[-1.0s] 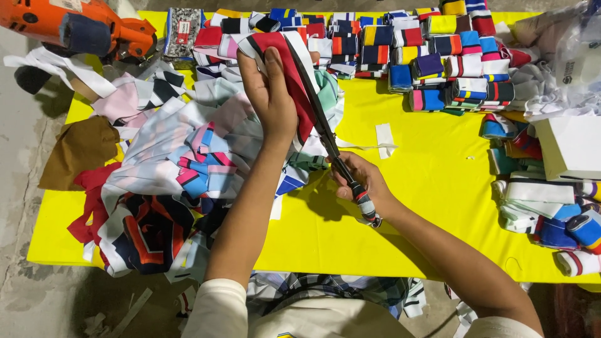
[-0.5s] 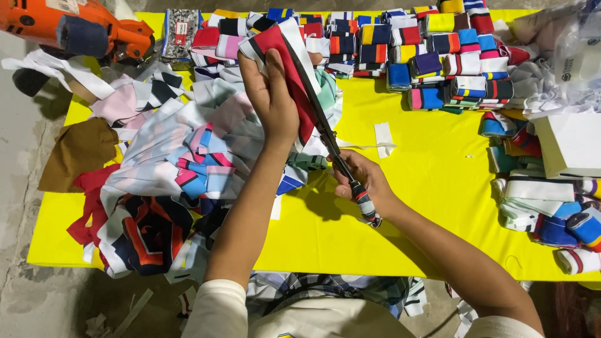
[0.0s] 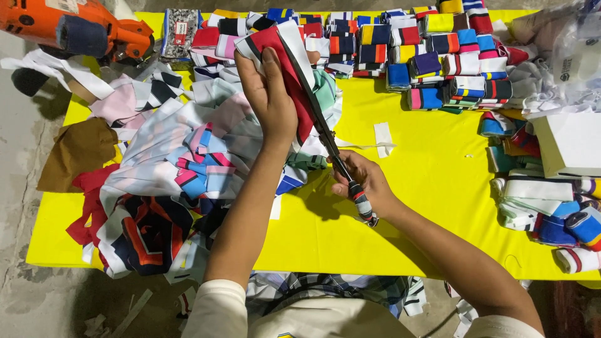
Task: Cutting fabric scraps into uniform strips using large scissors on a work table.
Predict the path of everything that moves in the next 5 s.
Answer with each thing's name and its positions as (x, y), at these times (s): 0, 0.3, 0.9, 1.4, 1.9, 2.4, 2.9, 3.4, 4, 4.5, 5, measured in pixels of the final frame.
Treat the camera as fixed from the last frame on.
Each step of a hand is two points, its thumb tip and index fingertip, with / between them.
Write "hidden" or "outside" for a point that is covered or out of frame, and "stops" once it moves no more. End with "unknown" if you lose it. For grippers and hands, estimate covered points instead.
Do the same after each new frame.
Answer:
large black scissors: (326, 138) (331, 142) (329, 142) (331, 145) (330, 147) (339, 137) (335, 137) (339, 135) (340, 137) (347, 131) (347, 131)
red and white fabric piece: (285, 73) (291, 71) (292, 72) (292, 79) (287, 74) (304, 73) (300, 74) (308, 76) (306, 75) (320, 74) (319, 73)
left hand: (268, 61)/(260, 42) (276, 61)/(266, 40) (275, 61)/(268, 42) (274, 58)/(283, 66) (279, 57)/(283, 49) (305, 70)/(307, 61) (299, 71)/(296, 57) (308, 73)/(308, 62) (303, 77)/(305, 57) (316, 81)/(326, 69) (316, 82)/(327, 70)
right hand: (330, 186)/(328, 163) (338, 192)/(330, 165) (334, 189)/(335, 179) (339, 195)/(330, 174) (337, 196)/(325, 167) (338, 187)/(332, 157) (336, 188)/(330, 154) (338, 187)/(333, 153) (335, 184)/(333, 155) (341, 189)/(338, 154) (342, 188)/(339, 156)

